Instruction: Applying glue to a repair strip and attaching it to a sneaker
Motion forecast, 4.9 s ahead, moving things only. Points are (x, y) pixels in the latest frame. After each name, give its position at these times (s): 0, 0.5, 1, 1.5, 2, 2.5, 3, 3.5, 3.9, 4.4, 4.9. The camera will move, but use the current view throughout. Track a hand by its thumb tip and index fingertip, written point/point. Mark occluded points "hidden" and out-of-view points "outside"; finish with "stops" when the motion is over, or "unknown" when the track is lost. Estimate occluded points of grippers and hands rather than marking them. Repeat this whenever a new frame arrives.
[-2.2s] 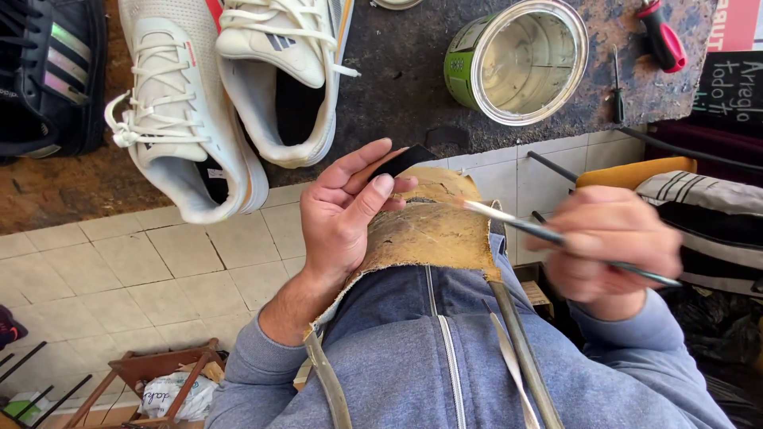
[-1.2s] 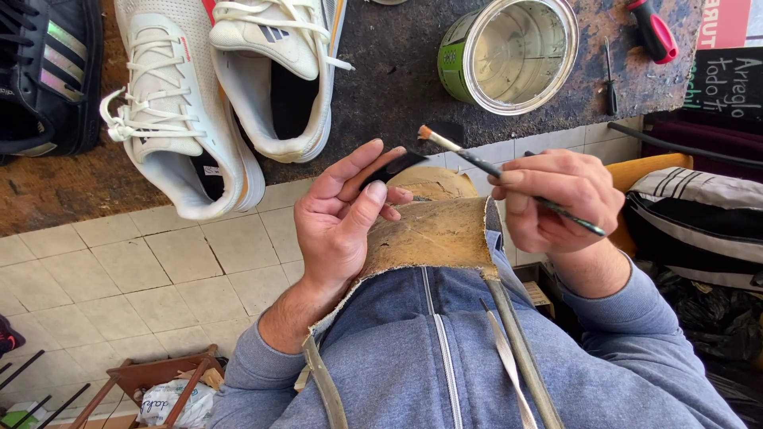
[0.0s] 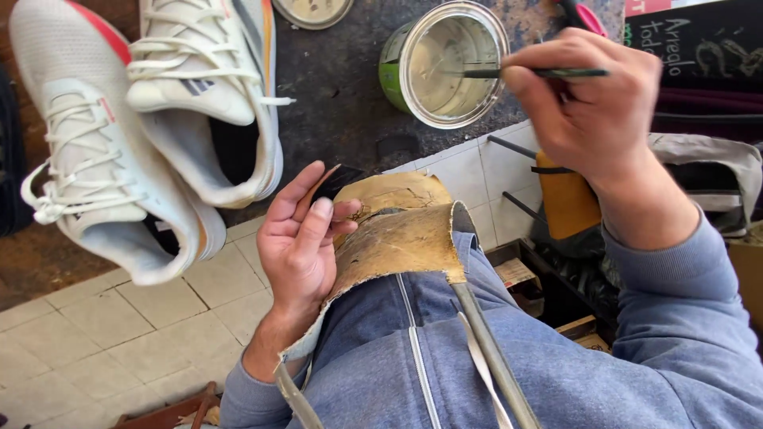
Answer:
black repair strip: (335, 184) (342, 175) (349, 178) (364, 193) (362, 195) (362, 195) (359, 190) (365, 186) (363, 188) (370, 193) (363, 182)
thin dark-handled glue brush: (515, 73) (489, 51) (610, 171) (477, 217) (468, 222) (483, 211) (498, 216) (475, 226) (497, 209) (463, 217) (525, 174)
left hand: (324, 202)/(314, 168) (331, 195)/(328, 163) (334, 200)/(334, 164) (347, 214)/(350, 174) (347, 217)/(345, 176) (340, 213)/(342, 174) (340, 211)/(341, 173) (346, 209)/(347, 169) (343, 209)/(345, 170) (353, 213)/(353, 171) (348, 200)/(347, 170)
right hand: (510, 60)/(511, 67) (485, 39)/(489, 54) (625, 172)/(590, 183) (486, 218)/(476, 208) (475, 235)/(465, 214) (491, 214)/(480, 208) (506, 217)/(496, 212) (489, 224)/(478, 220) (506, 205)/(497, 203) (479, 218)/(468, 214) (533, 169)/(517, 172)

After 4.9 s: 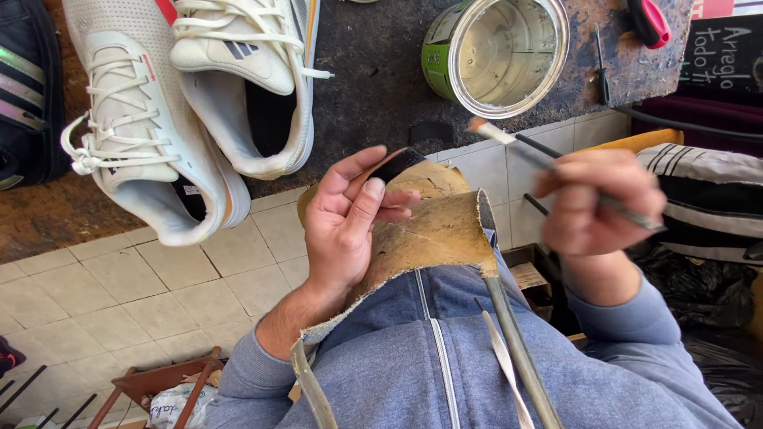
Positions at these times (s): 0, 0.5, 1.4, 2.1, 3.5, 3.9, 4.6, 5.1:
black repair strip: (395, 166) (388, 183) (380, 163) (397, 170) (393, 161) (394, 172) (395, 164) (404, 171)
thin dark-handled glue brush: (566, 173) (545, 53) hidden (488, 196) (614, 127) (541, 59) (518, 133) (498, 193)
left hand: (378, 183)/(379, 152) (375, 186)/(372, 165) (367, 179)/(362, 152) (379, 194)/(375, 156) (375, 185)/(372, 158) (375, 189)/(367, 166) (376, 188)/(373, 160) (383, 199)/(379, 168)
right hand: (577, 169)/(558, 171) (534, 41)/(535, 49) unknown

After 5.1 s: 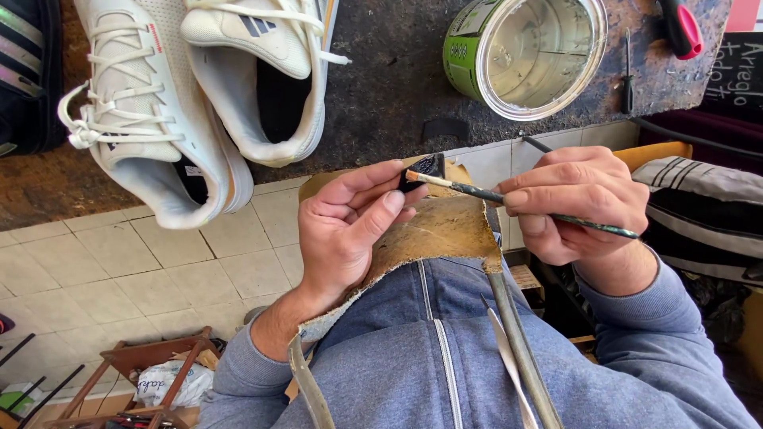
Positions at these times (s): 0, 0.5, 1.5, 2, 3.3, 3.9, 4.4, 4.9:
black repair strip: (421, 172) (418, 163) (394, 151) (396, 162) (387, 152) (383, 144) (389, 143) (414, 155)
thin dark-handled glue brush: (521, 205) (508, 202) (508, 215) (500, 197) (479, 216) (594, 60) (674, 65) (546, 234)
left hand: (397, 200)/(395, 167) (393, 192)/(386, 153) (381, 183)/(369, 147) (385, 187)/(371, 148) (370, 176)/(357, 143) (364, 174)/(352, 145) (369, 172)/(359, 143) (384, 182)/(377, 153)
right hand: (527, 213)/(512, 199) (514, 203)/(500, 190) (507, 217)/(492, 205) (503, 201)/(490, 189) (480, 218)/(466, 215) (586, 43)/(586, 51) (705, 43)/(674, 53) (567, 237)/(544, 235)

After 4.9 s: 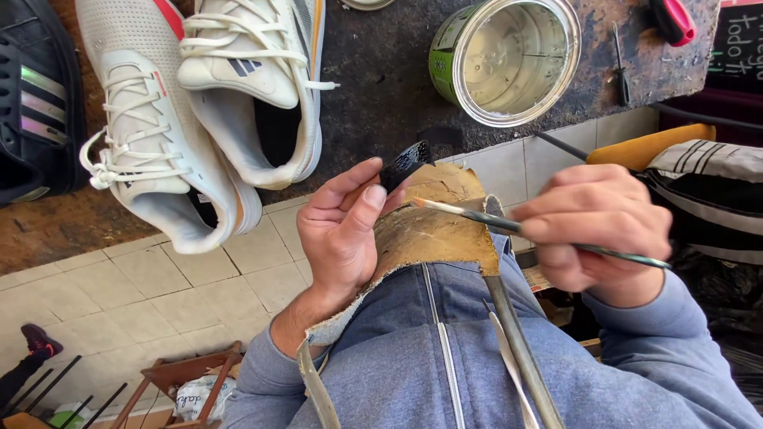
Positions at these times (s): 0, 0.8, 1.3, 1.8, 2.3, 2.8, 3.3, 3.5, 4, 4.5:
black repair strip: (405, 164) (412, 168) (403, 164) (405, 168) (389, 171) (383, 163) (383, 164) (390, 166) (388, 183) (379, 211)
thin dark-handled glue brush: (539, 234) (512, 212) (491, 226) (499, 218) (648, 140) (565, 55) (568, 185) (570, 244) (523, 220) (526, 233)
left hand: (378, 193)/(370, 166) (386, 197)/(379, 170) (385, 192)/(381, 162) (379, 195)/(373, 169) (369, 192)/(364, 166) (358, 187)/(353, 163) (356, 184)/(354, 158) (360, 191)/(358, 163) (367, 204)/(362, 179) (363, 204)/(364, 179)
right hand: (559, 236)/(538, 235) (516, 222)/(504, 204) (490, 231)/(477, 218) (506, 228)/(491, 211) (632, 128)/(606, 129) (551, 43)/(555, 53) outside/(723, 119) (631, 263)/(569, 235) (526, 227)/(508, 211) (540, 238)/(515, 228)

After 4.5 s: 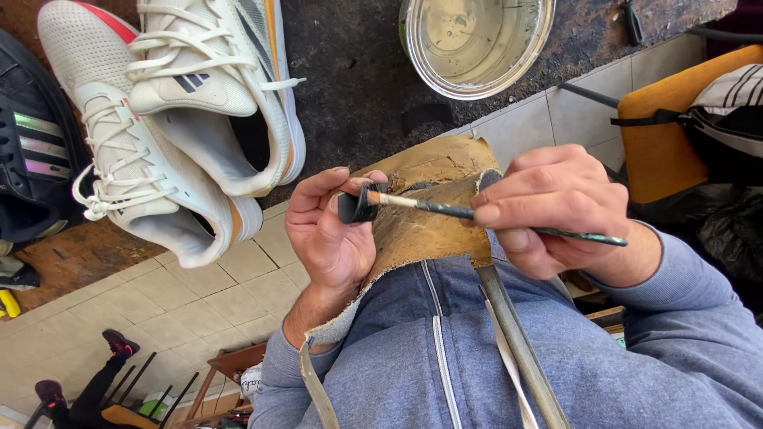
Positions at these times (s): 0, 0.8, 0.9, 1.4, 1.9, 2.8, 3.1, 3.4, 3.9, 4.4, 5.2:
black repair strip: (358, 205) (374, 173) (378, 163) (369, 171) (365, 192) (267, 232) (282, 274) (279, 281) (318, 183) (217, 297) (47, 209)
thin dark-handled glue brush: (496, 218) (500, 176) (528, 164) (502, 174) (506, 200) (519, 62) stops
white sneaker with red trim and inner label: (129, 137) (129, 137) (129, 137) (129, 137) (129, 137) (129, 137) (129, 137) (129, 137) (129, 137) (151, 139) (184, 187)
left hand: (339, 201)/(339, 174) (350, 193)/(344, 171) (349, 190)/(344, 167) (342, 196)/(340, 170) (337, 201)/(334, 176) (282, 270)/(275, 269) (275, 348)/(287, 335) (296, 371)/(311, 337) (309, 324)/(288, 283) (162, 226)/(118, 180) outside
right hand: (516, 220)/(491, 211) (505, 174)/(489, 173) (529, 153)/(508, 164) (514, 180)/(492, 171) (527, 205)/(503, 198) (457, 157)/(455, 167) (311, 242)/(328, 244) (320, 256)/(330, 254) (338, 186)/(352, 178) (214, 291)/(225, 275) (88, 177)/(97, 171)

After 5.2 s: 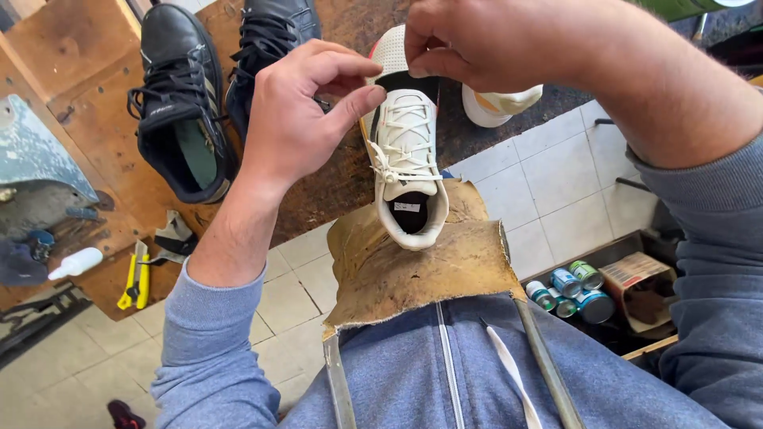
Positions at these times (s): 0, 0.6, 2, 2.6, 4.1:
black repair strip: (408, 83) (398, 49) (416, 74) (405, 78) (405, 87)
white sneaker with striped tongue logo: (501, 89) hidden (548, 34) stops
left hand: (379, 89)/(375, 73) (369, 61)/(365, 65) (394, 83)/(386, 84) (382, 78)/(376, 86) (383, 92)/(373, 97)

